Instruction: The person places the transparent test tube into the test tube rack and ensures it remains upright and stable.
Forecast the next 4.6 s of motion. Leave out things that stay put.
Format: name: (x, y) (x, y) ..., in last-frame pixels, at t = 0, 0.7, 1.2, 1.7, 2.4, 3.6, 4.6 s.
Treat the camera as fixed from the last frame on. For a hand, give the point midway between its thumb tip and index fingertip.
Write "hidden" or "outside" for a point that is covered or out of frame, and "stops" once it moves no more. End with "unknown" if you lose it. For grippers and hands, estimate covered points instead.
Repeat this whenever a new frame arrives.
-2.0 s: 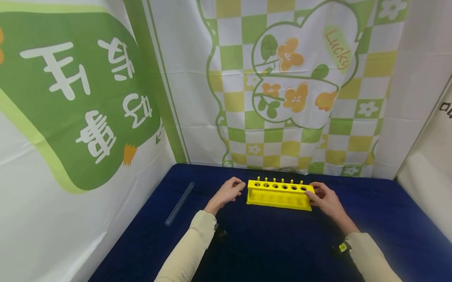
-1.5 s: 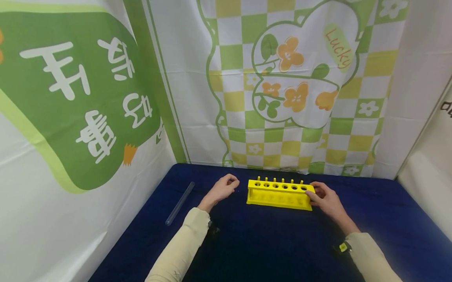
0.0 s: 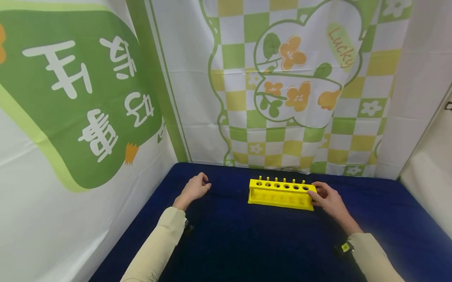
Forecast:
transparent test tube: (182, 202) (182, 202) (182, 202) (182, 202) (183, 201) (184, 200) (186, 194)
left hand: (204, 182) (194, 183) (190, 185) (187, 186) (185, 191) (185, 193) (186, 184)

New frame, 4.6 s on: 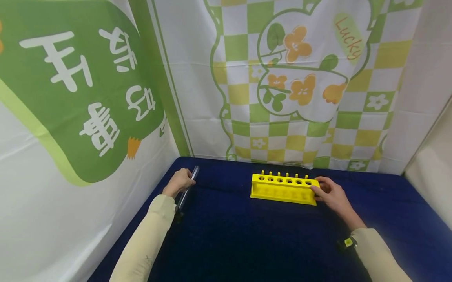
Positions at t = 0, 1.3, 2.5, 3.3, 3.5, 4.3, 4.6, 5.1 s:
transparent test tube: (188, 189) (199, 177) (211, 169) (220, 163) (224, 162) (233, 160) (236, 159) (241, 157)
left hand: (188, 179) (197, 161) (208, 154) (218, 149) (220, 148) (229, 147) (232, 146) (236, 146)

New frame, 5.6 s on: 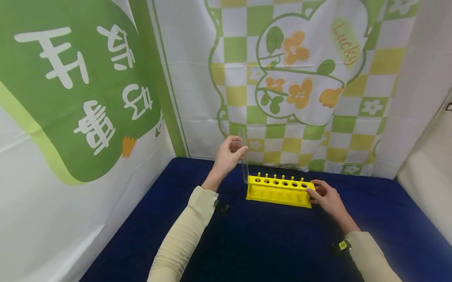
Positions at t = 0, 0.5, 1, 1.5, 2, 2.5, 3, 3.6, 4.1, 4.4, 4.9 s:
transparent test tube: (244, 157) (246, 156) (250, 155) (254, 156) (256, 158) (257, 160) (257, 163) (257, 166) (258, 170) (258, 171) (259, 173)
left hand: (239, 144) (242, 143) (245, 143) (248, 144) (250, 146) (251, 148) (252, 150) (253, 153) (254, 156) (255, 158) (255, 161)

